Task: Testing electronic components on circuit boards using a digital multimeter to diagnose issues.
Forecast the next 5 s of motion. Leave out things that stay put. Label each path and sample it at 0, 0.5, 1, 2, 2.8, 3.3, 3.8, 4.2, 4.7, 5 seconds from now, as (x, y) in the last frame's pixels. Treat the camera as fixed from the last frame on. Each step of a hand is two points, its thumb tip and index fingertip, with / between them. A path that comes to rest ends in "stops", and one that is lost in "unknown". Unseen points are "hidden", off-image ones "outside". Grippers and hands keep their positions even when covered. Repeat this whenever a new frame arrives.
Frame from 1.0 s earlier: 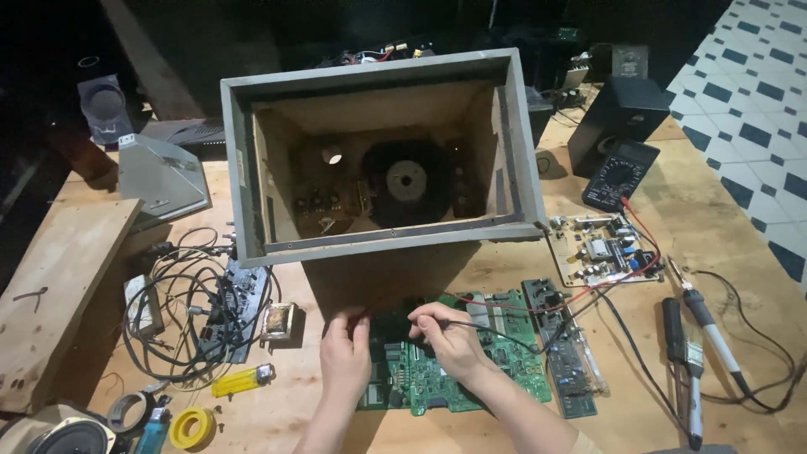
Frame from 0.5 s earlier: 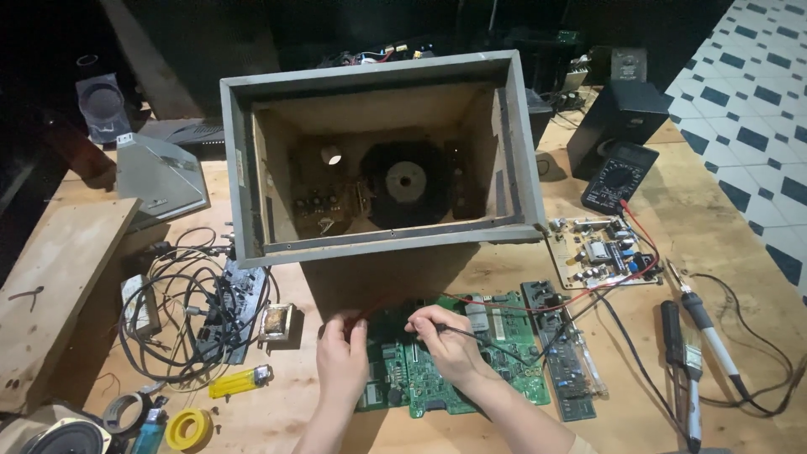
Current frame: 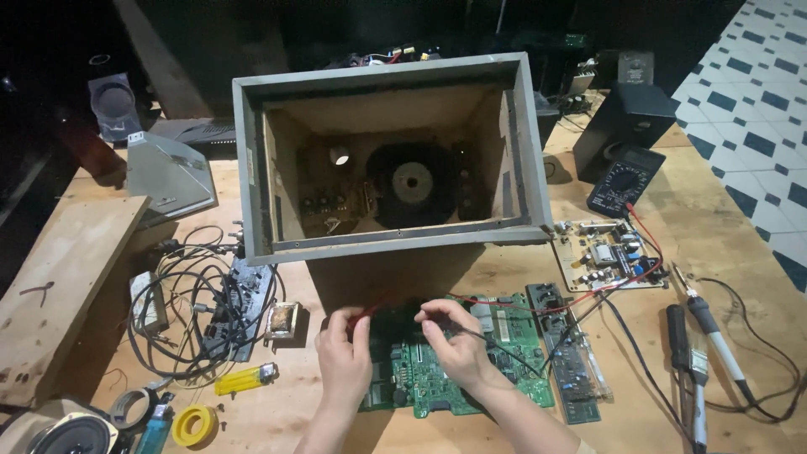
red multimeter probe: (359, 317) (401, 328) (387, 328) (399, 333) (383, 323) (399, 333) (401, 331) (396, 327) (386, 324) (367, 313)
black multimeter probe: (444, 325) (432, 347) (429, 343) (424, 341) (428, 340) (427, 344) (428, 340) (427, 339) stops
left hand: (361, 321)/(363, 314) (391, 336)/(397, 326) (391, 335)/(392, 335) (393, 335)/(395, 329) (384, 331)/(385, 325) (395, 337)/(396, 331) (394, 334)/(396, 326) (393, 333)/(395, 326) (383, 330)/(386, 321) (365, 322)/(369, 313)
right hand: (426, 324)/(420, 315) (412, 341)/(398, 338) (420, 344)/(411, 335) (406, 341)/(407, 337) (412, 335)/(408, 334) (406, 342)/(404, 337) (412, 338)/(407, 335) (411, 339)/(406, 332) (414, 335)/(413, 331) (411, 335)/(404, 325)

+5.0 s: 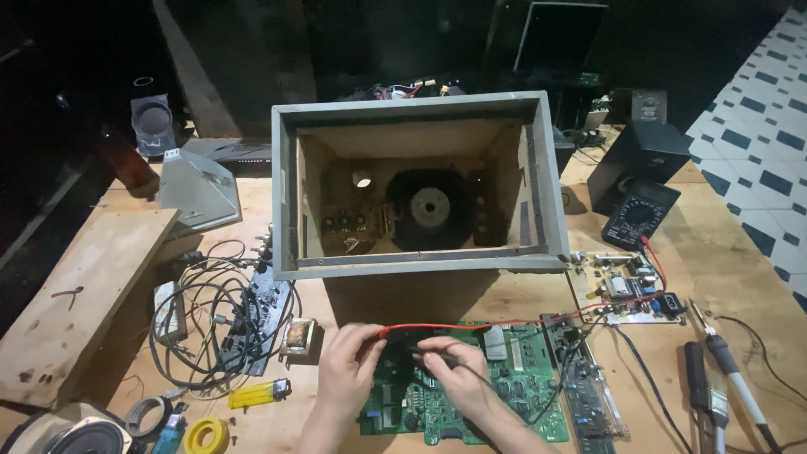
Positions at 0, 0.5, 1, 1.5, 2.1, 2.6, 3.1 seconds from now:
red multimeter probe: (382, 333) (380, 334) (377, 332) (391, 341) (396, 345) (409, 357) (409, 352)
black multimeter probe: (441, 357) (436, 360) (438, 362) (492, 327) (515, 288) (576, 298) (588, 303)
left hand: (380, 342)/(384, 333) (381, 342)/(383, 335) (379, 342)/(380, 336) (391, 348)/(393, 343) (396, 351)/(399, 347) (409, 361)/(411, 360) (405, 357)/(407, 353)
right hand: (424, 357)/(417, 347) (421, 361)/(413, 353) (419, 361)/(413, 356) (468, 327)/(462, 322) (520, 300)/(512, 293) (580, 294)/(571, 283) (583, 294)/(580, 282)

